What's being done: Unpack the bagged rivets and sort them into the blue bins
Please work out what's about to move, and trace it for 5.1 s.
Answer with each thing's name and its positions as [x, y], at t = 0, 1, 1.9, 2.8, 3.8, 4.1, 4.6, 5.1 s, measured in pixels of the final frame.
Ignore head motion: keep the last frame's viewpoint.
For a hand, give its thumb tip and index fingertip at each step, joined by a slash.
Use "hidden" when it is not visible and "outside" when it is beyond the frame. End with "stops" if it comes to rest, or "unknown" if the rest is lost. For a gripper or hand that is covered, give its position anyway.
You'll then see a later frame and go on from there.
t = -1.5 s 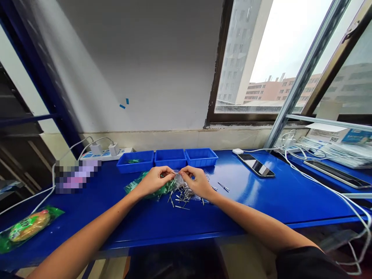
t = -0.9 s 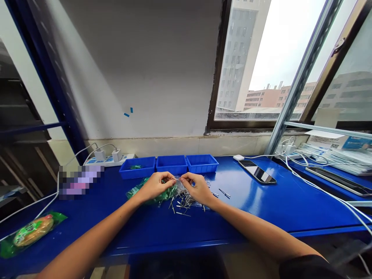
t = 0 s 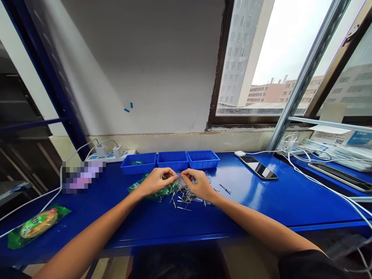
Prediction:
left hand: [178, 177]/[176, 180] [176, 178]/[176, 180] [177, 176]/[177, 178] [171, 180]/[175, 177] [175, 174]/[174, 178] [172, 176]/[174, 178] [172, 170]/[176, 173] [178, 176]/[176, 169]
right hand: [182, 176]/[180, 179] [182, 176]/[179, 178] [180, 182]/[179, 187] [180, 180]/[178, 184] [181, 179]/[178, 180] [180, 180]/[177, 182] [182, 177]/[179, 177] [183, 174]/[180, 173]

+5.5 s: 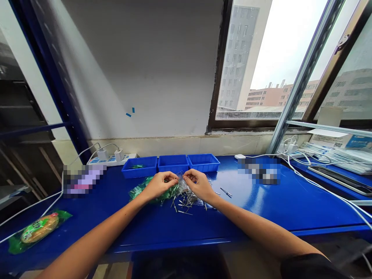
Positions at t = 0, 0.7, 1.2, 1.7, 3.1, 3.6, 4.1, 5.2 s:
small clear plastic rivet bag: [181, 181] [180, 180] [180, 181] [179, 183] [177, 182] [161, 163] [147, 156] [178, 176]
left hand: [179, 182]/[178, 182] [177, 179]/[176, 181] [178, 180]/[176, 183] [176, 182]/[177, 182] [176, 181]/[174, 183] [158, 165]/[156, 166] [146, 158]/[144, 158] [174, 177]/[174, 178]

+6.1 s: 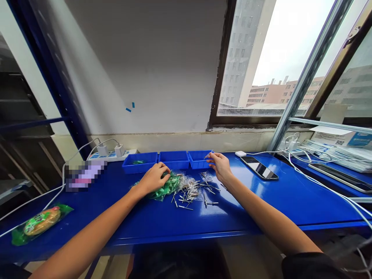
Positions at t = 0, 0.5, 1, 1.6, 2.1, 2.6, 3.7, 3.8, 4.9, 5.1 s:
left hand: [169, 175]/[169, 175] [170, 178]/[177, 175] [177, 179]/[184, 175] [179, 178]/[180, 174] [178, 177]/[177, 178] [177, 177]/[177, 179] [179, 176]/[178, 179] [179, 176]/[178, 179] [178, 179]/[178, 180] [179, 175]/[177, 182]
right hand: [209, 152]/[212, 156] [203, 155]/[204, 156] [186, 176]/[184, 175] [183, 177]/[183, 178] [183, 177]/[182, 179] [183, 179]/[181, 178] [183, 178]/[182, 179] [183, 179]/[182, 179] [184, 177]/[184, 179] [186, 175]/[184, 174]

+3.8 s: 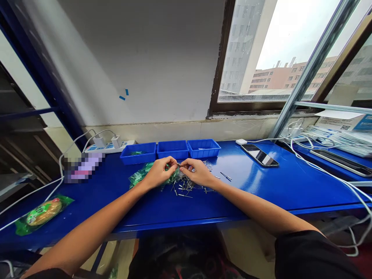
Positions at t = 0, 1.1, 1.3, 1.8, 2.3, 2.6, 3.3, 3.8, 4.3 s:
small clear plastic rivet bag: [179, 167] [180, 166] [179, 164] [178, 159] [180, 162] [182, 159] [202, 148] hidden hidden
small clear plastic rivet bag: hidden hidden hidden hidden hidden hidden hidden [185, 169] [184, 161]
left hand: [177, 166]/[176, 169] [177, 168]/[177, 170] [177, 165]/[175, 172] [176, 162]/[174, 167] [177, 164]/[176, 166] [173, 162]/[173, 162] [174, 169]/[175, 169] [177, 171]/[177, 171] [178, 170]/[177, 165]
right hand: [181, 168]/[180, 169] [183, 167]/[182, 168] [185, 165]/[182, 164] [184, 168]/[179, 166] [184, 163]/[185, 165] [186, 157]/[189, 162] [207, 147]/[206, 147] [189, 166]/[188, 169] [188, 156]/[190, 159]

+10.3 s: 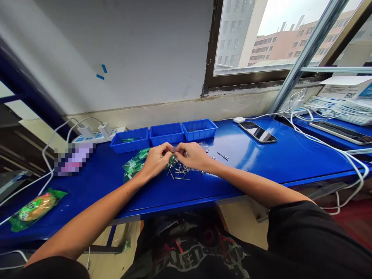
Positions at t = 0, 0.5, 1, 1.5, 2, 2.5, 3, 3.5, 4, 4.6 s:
small clear plastic rivet bag: [174, 149] [175, 145] [175, 142] [175, 143] [175, 145] [174, 140] [174, 143] stops
left hand: [170, 154]/[173, 155] [173, 148]/[173, 147] [174, 146]/[173, 147] [175, 149]/[174, 152] [172, 147]/[174, 145] [175, 150]/[173, 145] [174, 147]/[172, 147] [174, 147]/[172, 148] [175, 148]/[172, 149] [173, 150]/[171, 152]

